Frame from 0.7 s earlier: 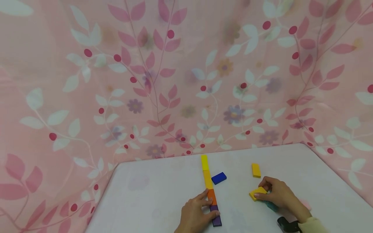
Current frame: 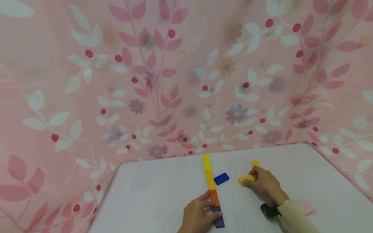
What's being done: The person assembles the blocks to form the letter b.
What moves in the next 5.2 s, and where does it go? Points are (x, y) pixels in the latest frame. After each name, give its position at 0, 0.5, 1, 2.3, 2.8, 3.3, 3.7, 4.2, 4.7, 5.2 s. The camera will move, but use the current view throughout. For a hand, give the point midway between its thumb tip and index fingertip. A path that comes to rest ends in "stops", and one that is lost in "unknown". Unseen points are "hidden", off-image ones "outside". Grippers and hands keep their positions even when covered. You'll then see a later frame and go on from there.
yellow block: (247, 180) (239, 174) (236, 175) stops
right hand: (246, 181) (241, 176) (236, 176) (236, 175) (252, 179) (265, 200) (265, 200) (268, 202) (267, 200) (265, 199)

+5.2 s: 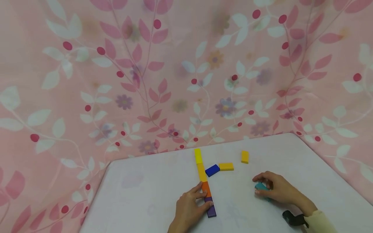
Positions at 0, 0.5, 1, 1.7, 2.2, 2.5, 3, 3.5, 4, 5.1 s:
teal block: (262, 188) (260, 189) (246, 181) (239, 173) stops
pink block: (293, 197) (293, 197) (293, 197) (293, 197) (293, 197) (293, 197) (293, 197) (293, 197) (293, 197) (268, 201)
right hand: (254, 188) (258, 190) (243, 183) (235, 176) (234, 176) (235, 176) (236, 174) (262, 179) (277, 195) (268, 198)

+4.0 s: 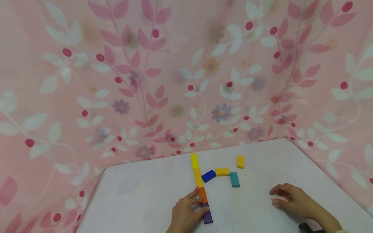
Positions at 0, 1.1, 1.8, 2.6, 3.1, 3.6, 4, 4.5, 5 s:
pink block: (276, 203) (263, 204) (252, 202) (223, 204) (219, 204) stops
right hand: (272, 200) (263, 203) (254, 201) (225, 204) (219, 203) (218, 204) (223, 195) (255, 160) (244, 161)

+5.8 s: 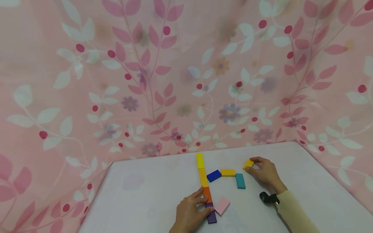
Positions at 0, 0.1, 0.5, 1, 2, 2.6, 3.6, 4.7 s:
yellow block: (248, 164) (250, 166) (259, 175) (264, 191) (243, 194) (238, 195) (236, 196) (233, 198)
right hand: (248, 166) (249, 167) (259, 176) (262, 193) (241, 198) (236, 198) (234, 200) (226, 208)

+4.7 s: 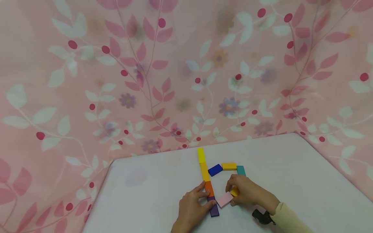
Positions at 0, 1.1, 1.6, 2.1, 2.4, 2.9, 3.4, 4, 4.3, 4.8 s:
right hand: (228, 201) (229, 183) (243, 173) (243, 176) (243, 177) (240, 176) (241, 175) (233, 182) (227, 196) (230, 200)

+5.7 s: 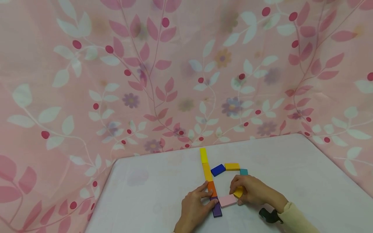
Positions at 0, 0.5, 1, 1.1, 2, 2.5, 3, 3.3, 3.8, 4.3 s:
left hand: (215, 197) (215, 197) (214, 196) (214, 197) (214, 197) (215, 197) (215, 198) (215, 197) (215, 196) (191, 180)
right hand: (233, 201) (232, 200) (234, 194) (236, 188) (242, 173) (243, 173) (247, 159) (243, 158) (246, 156) (253, 152)

